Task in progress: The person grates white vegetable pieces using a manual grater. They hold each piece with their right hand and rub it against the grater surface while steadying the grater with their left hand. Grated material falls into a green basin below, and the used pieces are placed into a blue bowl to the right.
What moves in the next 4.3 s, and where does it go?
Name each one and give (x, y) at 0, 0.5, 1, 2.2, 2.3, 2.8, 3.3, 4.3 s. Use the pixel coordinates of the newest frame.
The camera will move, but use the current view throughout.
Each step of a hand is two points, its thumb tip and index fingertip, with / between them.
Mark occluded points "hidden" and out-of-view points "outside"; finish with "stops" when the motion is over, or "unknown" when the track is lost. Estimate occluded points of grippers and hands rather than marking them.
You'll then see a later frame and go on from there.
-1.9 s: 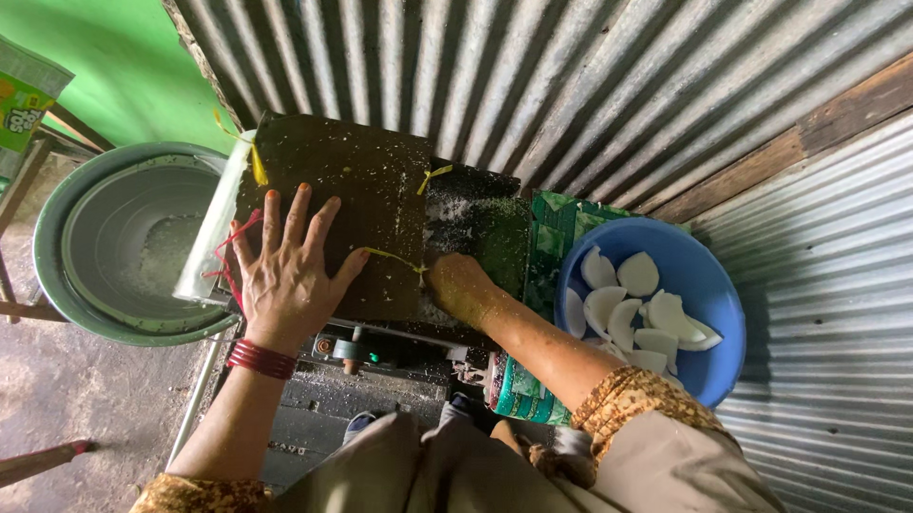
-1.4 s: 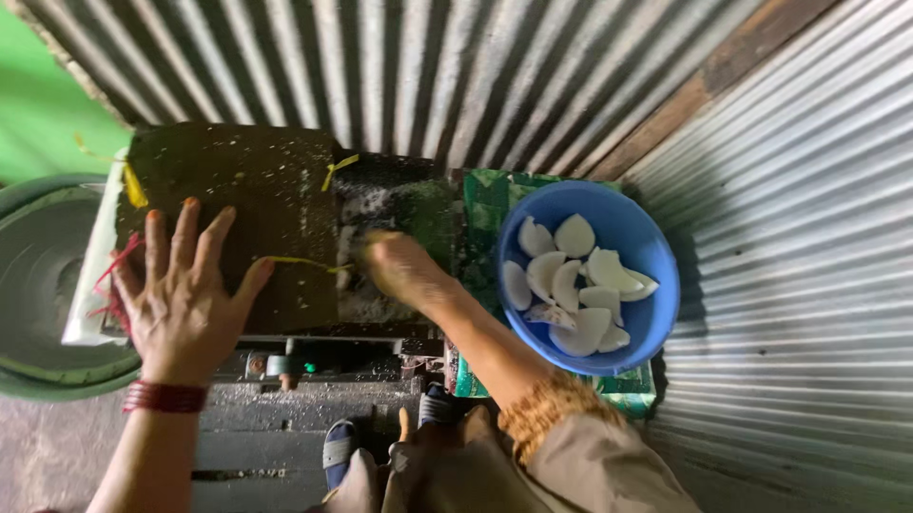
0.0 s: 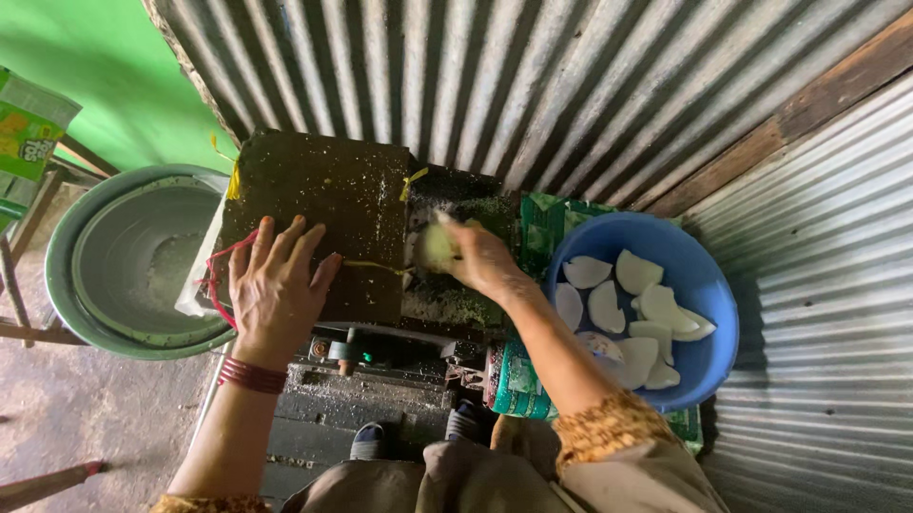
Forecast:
rounded white coconut piece: (437, 245) (429, 239) (432, 242) (437, 233) (439, 220) (425, 255) (430, 257) (420, 271)
left hand: (337, 255)/(317, 223) (451, 405)/(463, 391) (497, 433)/(515, 418) (449, 398)/(461, 373) (421, 394)/(430, 369) (357, 272)/(341, 226) stops
right hand: (441, 259)/(434, 216) (453, 252)/(455, 248) (452, 251)/(456, 240) (458, 244)/(462, 232) (460, 241)/(465, 233) (443, 252)/(440, 246) (447, 270)/(448, 257) (436, 281)/(434, 278)

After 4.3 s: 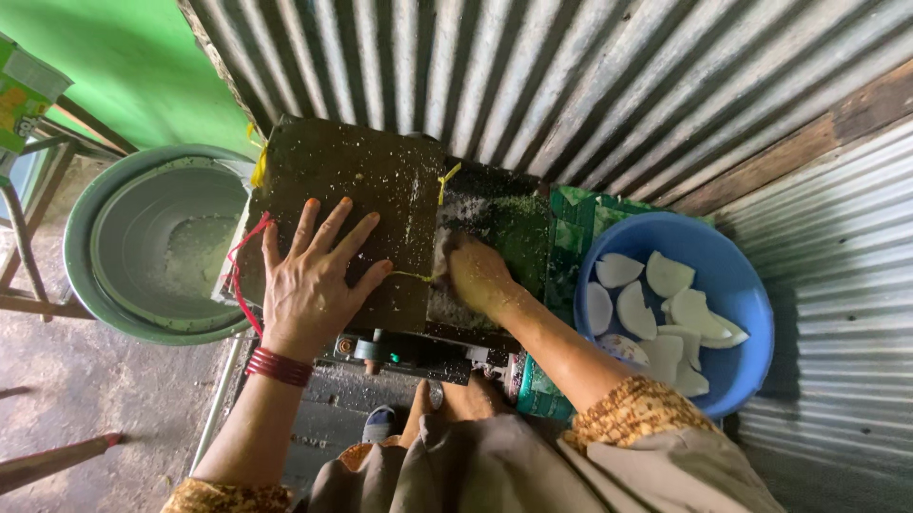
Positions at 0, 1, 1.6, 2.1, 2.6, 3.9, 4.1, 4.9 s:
rounded white coconut piece: (444, 262) (535, 235) (619, 273) hidden hidden hidden hidden hidden
oval white coconut piece: (598, 308) (598, 308) (515, 278) (463, 259) (462, 248) (450, 276) (449, 274) (445, 287)
right hand: (460, 274)/(458, 270) (529, 256)/(527, 245) (632, 277)/(633, 255) (481, 266)/(476, 261) (480, 275)/(466, 248) (472, 302)/(467, 290) (462, 301)/(455, 281) (446, 325)/(437, 286)

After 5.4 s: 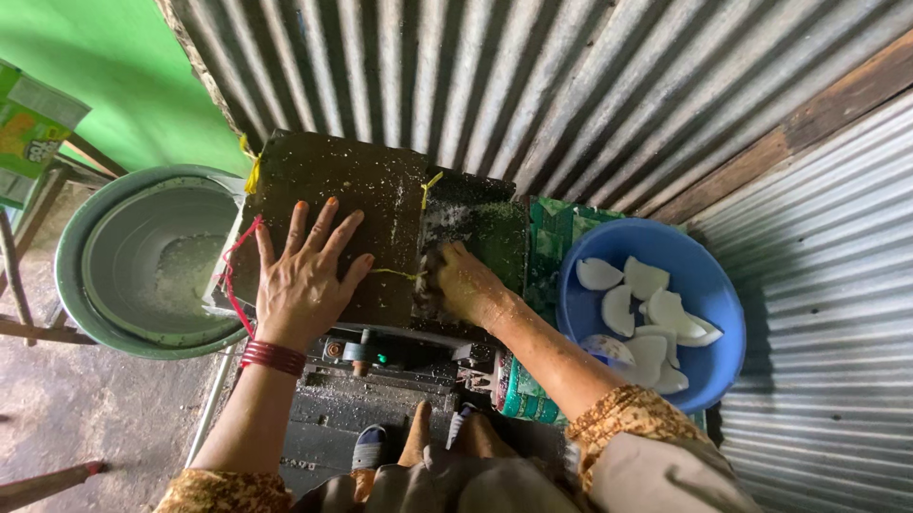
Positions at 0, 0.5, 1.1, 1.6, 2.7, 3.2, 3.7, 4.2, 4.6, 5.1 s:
right hand: (449, 296)/(447, 280) (451, 281)/(448, 266) (441, 284)/(442, 260) (447, 284)/(446, 273) (450, 281)/(448, 278) (443, 284)/(449, 278) (445, 284)/(447, 284) (436, 281)/(437, 281) (452, 279)/(450, 280) (452, 274)/(448, 276)

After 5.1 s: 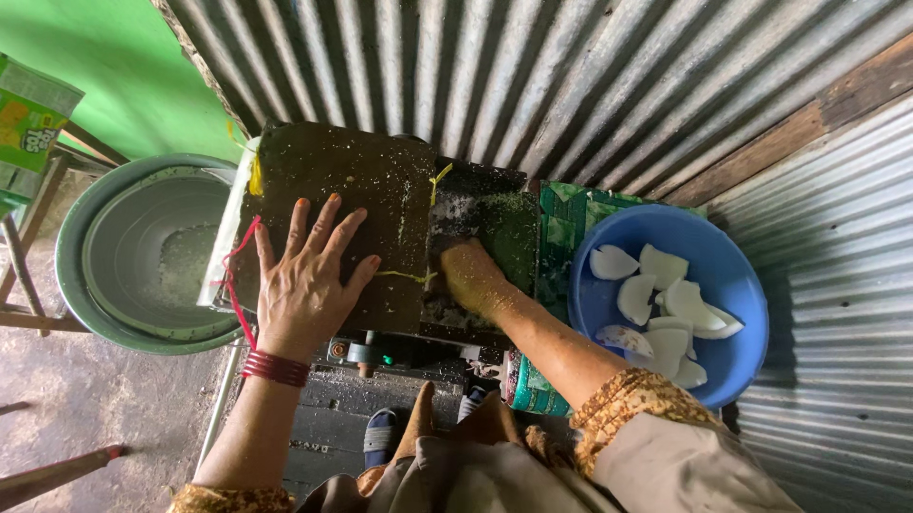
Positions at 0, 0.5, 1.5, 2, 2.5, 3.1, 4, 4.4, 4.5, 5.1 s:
leaf-shaped white coconut piece: (612, 262) (612, 262) (615, 263) (492, 253) (451, 247) (446, 255) (434, 274) stops
right hand: (458, 275)/(454, 277) (457, 273)/(450, 274) (614, 268)/(620, 257) (517, 245)/(500, 219) (469, 268)/(465, 257) (468, 275)/(465, 266) (449, 274)/(443, 251) (457, 278)/(460, 278) (454, 279)/(457, 279) (453, 281)/(451, 281)

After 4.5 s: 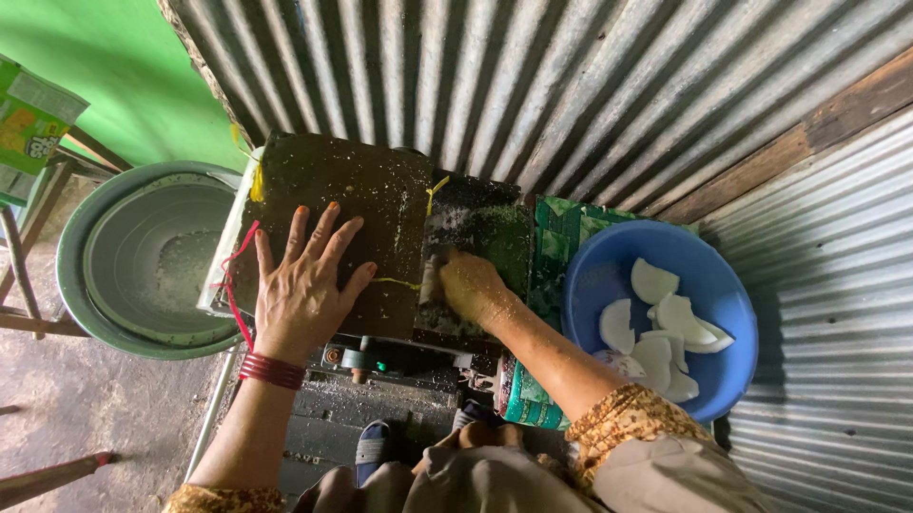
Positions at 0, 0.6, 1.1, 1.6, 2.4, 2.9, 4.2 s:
angular white coconut piece: (653, 281) (653, 281) (653, 281) (653, 281) (668, 291) (641, 250) (442, 258)
right hand: (451, 285)/(454, 284) (450, 287)/(448, 286) (450, 292)/(451, 295) (434, 278)/(433, 280) (633, 274)/(658, 265) (685, 252)/(673, 233) (448, 284)/(453, 278)

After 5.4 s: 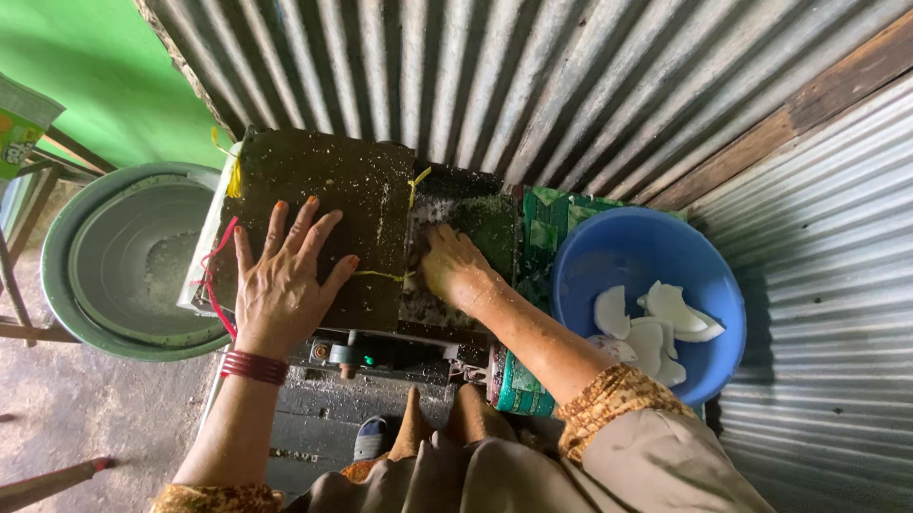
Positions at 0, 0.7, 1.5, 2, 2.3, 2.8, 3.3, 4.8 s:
half-moon white coconut piece: (611, 312) (611, 312) (611, 312) (611, 312) (611, 312) (611, 312) (611, 312) (440, 256)
right hand: (436, 271)/(440, 268) (416, 280)/(418, 250) (419, 278)/(422, 257) (442, 275)/(440, 278) (431, 274)/(432, 277) (434, 272)/(432, 278) (428, 267)/(428, 270) (437, 275)/(430, 227)

